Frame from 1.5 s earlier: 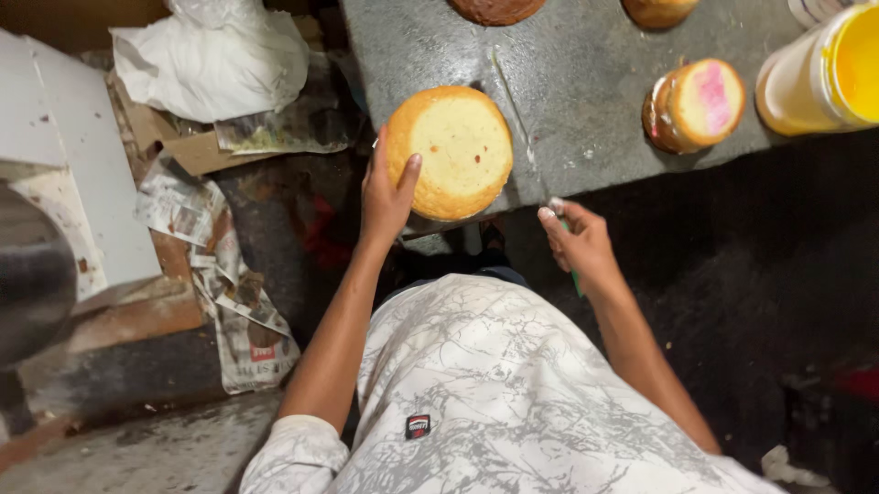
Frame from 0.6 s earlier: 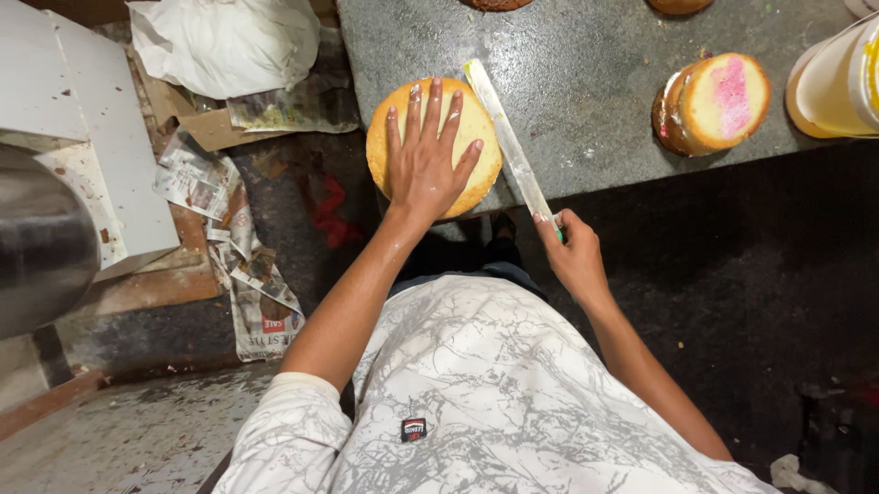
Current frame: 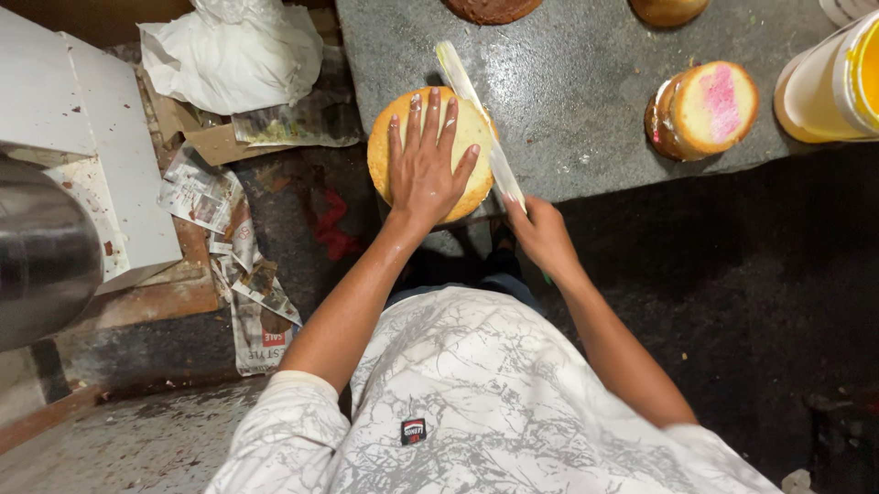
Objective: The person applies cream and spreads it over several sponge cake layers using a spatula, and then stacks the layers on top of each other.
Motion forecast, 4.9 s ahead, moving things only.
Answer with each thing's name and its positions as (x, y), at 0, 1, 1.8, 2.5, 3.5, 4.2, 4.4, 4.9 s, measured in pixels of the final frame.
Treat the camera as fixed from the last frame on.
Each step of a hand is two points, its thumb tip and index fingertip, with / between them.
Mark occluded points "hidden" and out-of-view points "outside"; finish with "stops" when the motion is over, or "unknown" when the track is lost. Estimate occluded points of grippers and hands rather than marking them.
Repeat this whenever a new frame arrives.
long green-handled spatula knife: (494, 154) (484, 164) (495, 204) (484, 211) (458, 214) (513, 183) (513, 175) (485, 142)
thin pale sponge trimming: hidden hidden hidden hidden hidden (460, 154) (450, 155) (412, 162)
left hand: (475, 148)/(450, 99) (459, 146)/(432, 101) (402, 150)/(381, 121) (403, 154)/(380, 126) (393, 149)/(383, 122) (417, 147)/(419, 130) (459, 168)/(434, 154) (435, 176)/(408, 172)
right hand: (507, 196)/(512, 214) (497, 200)/(498, 222) (509, 245)/(520, 272) (494, 243)/(507, 266) (471, 248)/(485, 266) (534, 227)/(544, 255) (535, 217)/(547, 253) (511, 178)/(534, 208)

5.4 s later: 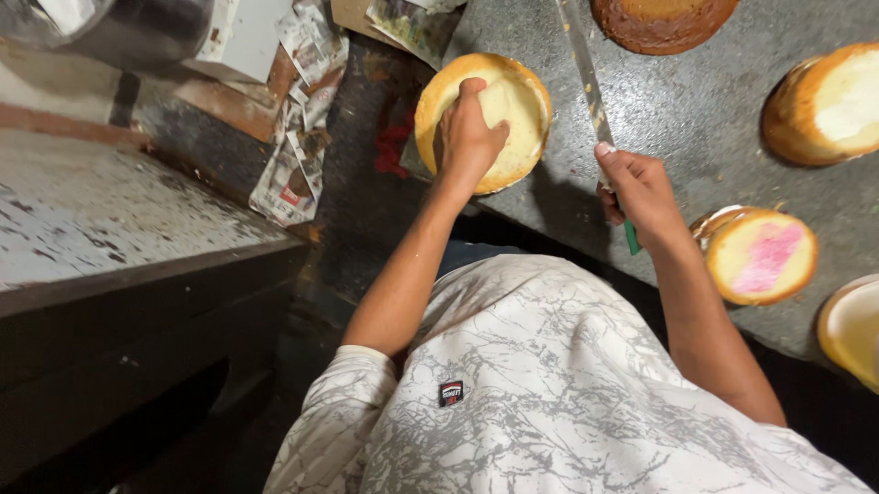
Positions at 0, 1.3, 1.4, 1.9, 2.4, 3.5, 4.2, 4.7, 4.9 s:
long green-handled spatula knife: (595, 107) (631, 84) (625, 80) (624, 79) (602, 99) (646, 102) (761, 64) (759, 28) (744, 35)
thin pale sponge trimming: (492, 107) (534, 135) (539, 137) (518, 142) hidden outside stops
dark brown sponge cake: (663, 16) (663, 16) (663, 16) (663, 16) (663, 16) (663, 16) outside outside (640, 51)
left hand: (508, 120)/(483, 75) (506, 148)/(505, 97) (506, 147)/(505, 98) (506, 139)/(497, 92) unknown
right hand: (605, 148)/(610, 189) (636, 142)/(633, 177) (633, 138)/(632, 174) (629, 136)/(628, 172) (610, 155)/(613, 186) (641, 173)/(645, 202) (700, 148)/(711, 125) (711, 114)/(718, 91) (708, 119)/(717, 96)

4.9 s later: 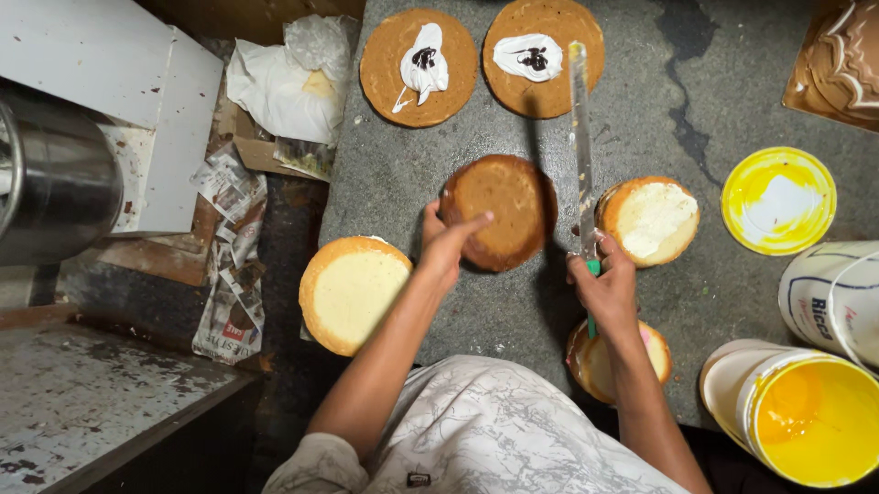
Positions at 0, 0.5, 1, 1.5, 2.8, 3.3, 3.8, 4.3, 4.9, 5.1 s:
long green-handled spatula knife: (585, 185) (613, 193) (587, 195) (499, 200) (433, 215) (465, 188) (431, 217) (455, 224) (425, 226) (422, 248)
dark brown sponge cake: (499, 211) (490, 231) stops
brown cake layer with cream: (419, 67) (397, 72) (417, 72) (393, 153) (393, 154) (393, 154) (393, 154) (395, 149) (403, 139) (409, 134)
left hand: (488, 215)/(450, 194) (398, 122)/(379, 112) (395, 66)/(381, 69) (370, 159)/(357, 149) (373, 203)/(359, 176) (371, 202)/(356, 174) (372, 187)/(361, 164) (358, 163)/(349, 148) (332, 156)/(350, 147) (302, 155)/(339, 147)
right hand: (572, 258)/(577, 234) (585, 255)/(605, 227) (572, 248)/(592, 228) (525, 272)/(536, 241) (470, 263)/(470, 249) (479, 248)/(484, 234) (475, 270)/(470, 252) (463, 271)/(477, 255) (452, 273)/(459, 253) (441, 283)/(447, 263)

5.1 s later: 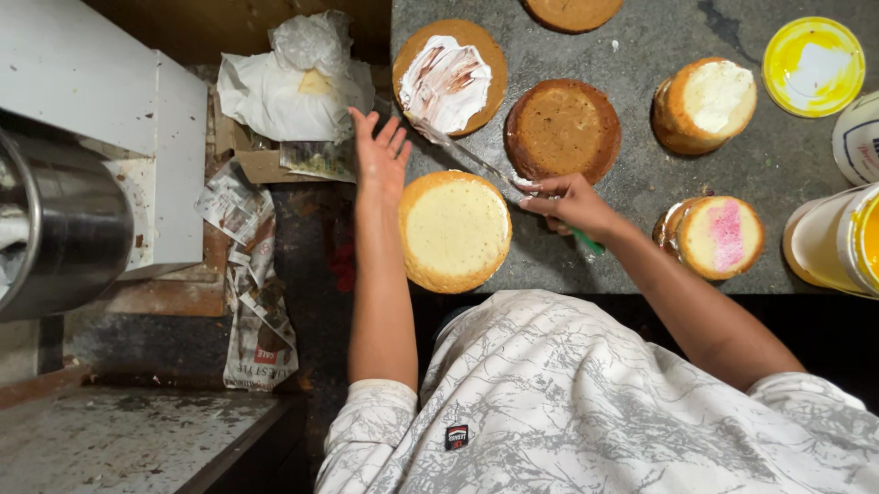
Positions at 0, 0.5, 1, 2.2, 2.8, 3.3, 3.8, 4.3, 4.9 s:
long green-handled spatula knife: (494, 176) (495, 114) (471, 119) (511, 196) (513, 129) (504, 155) (497, 139) (475, 130) (471, 163)
left hand: (353, 114)/(375, 115) (370, 102)/(377, 113) (372, 96)/(380, 110) (402, 82)/(409, 105) (370, 102)/(392, 111) (366, 103)/(392, 112) (368, 96)/(400, 105) (376, 100)/(384, 113) (304, 150)/(326, 142)
right hand: (524, 201)/(520, 186) (514, 158)/(511, 150) (498, 154)/(499, 147) (535, 227)/(532, 230) (529, 175)/(533, 166) (522, 193)/(526, 186) (513, 171)/(514, 182) (504, 170)/(504, 163) (502, 186)/(501, 178)

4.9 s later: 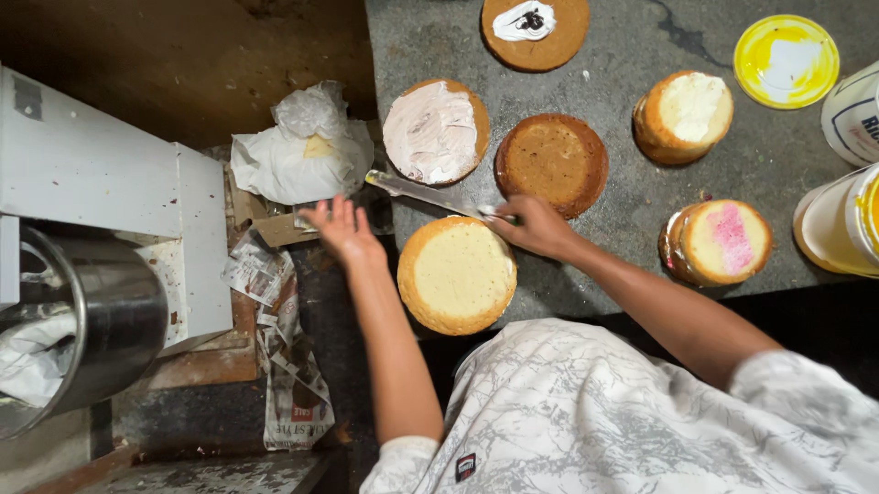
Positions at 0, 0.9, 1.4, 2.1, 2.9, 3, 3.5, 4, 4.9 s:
long green-handled spatula knife: (460, 204) (522, 192) (526, 186) (592, 188) (604, 180) (607, 176) (656, 160) (712, 198) (714, 221)
brown cake layer with cream: (435, 132) (427, 128) (431, 133) (443, 130) (425, 126) (424, 129) (540, 191) (603, 252) (652, 273)
left hand: (303, 215)/(324, 203) (366, 155)/(368, 167) (378, 130)/(392, 140) (351, 119)/(414, 102) (326, 156)/(386, 115) (325, 170)/(381, 125) (421, 194)/(491, 164) (499, 247)/(558, 238) (670, 309)/(637, 254)
right hand: (492, 222)/(491, 214) (538, 227)/(541, 224) (550, 223)/(555, 212) (613, 239)/(617, 230) (624, 225)/(627, 216) (625, 221)/(628, 213) (664, 208)/(657, 201) (722, 248)/(710, 234) (732, 275)/(724, 253)

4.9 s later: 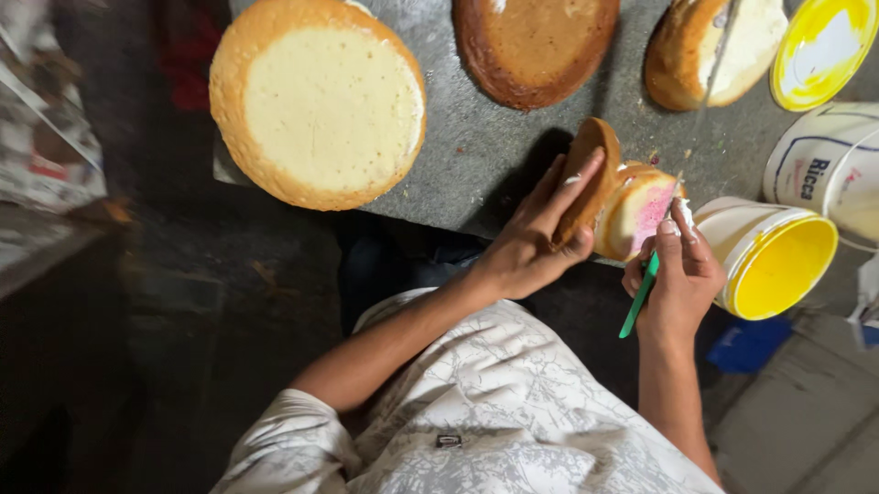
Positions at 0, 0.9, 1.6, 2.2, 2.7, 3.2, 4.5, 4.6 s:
long green-handled spatula knife: (687, 158) (643, 182) (582, 262) (535, 283) (534, 303) (542, 303) outside outside
brown cake layer with cream: (588, 185) (524, 169) (521, 169) (492, 150) (500, 147) (501, 152) outside outside
left hand: (593, 236)/(591, 153) (464, 129)/(538, 142) (460, 96)/(547, 129) (413, 96)/(505, 113) (409, 98)/(503, 106) (408, 109)/(506, 115) outside outside
right hand: (661, 227)/(666, 200) (625, 254)/(632, 233) (573, 303)/(576, 302) (533, 329)/(533, 324) (533, 349)/(536, 342) (537, 352)/(540, 344) outside outside

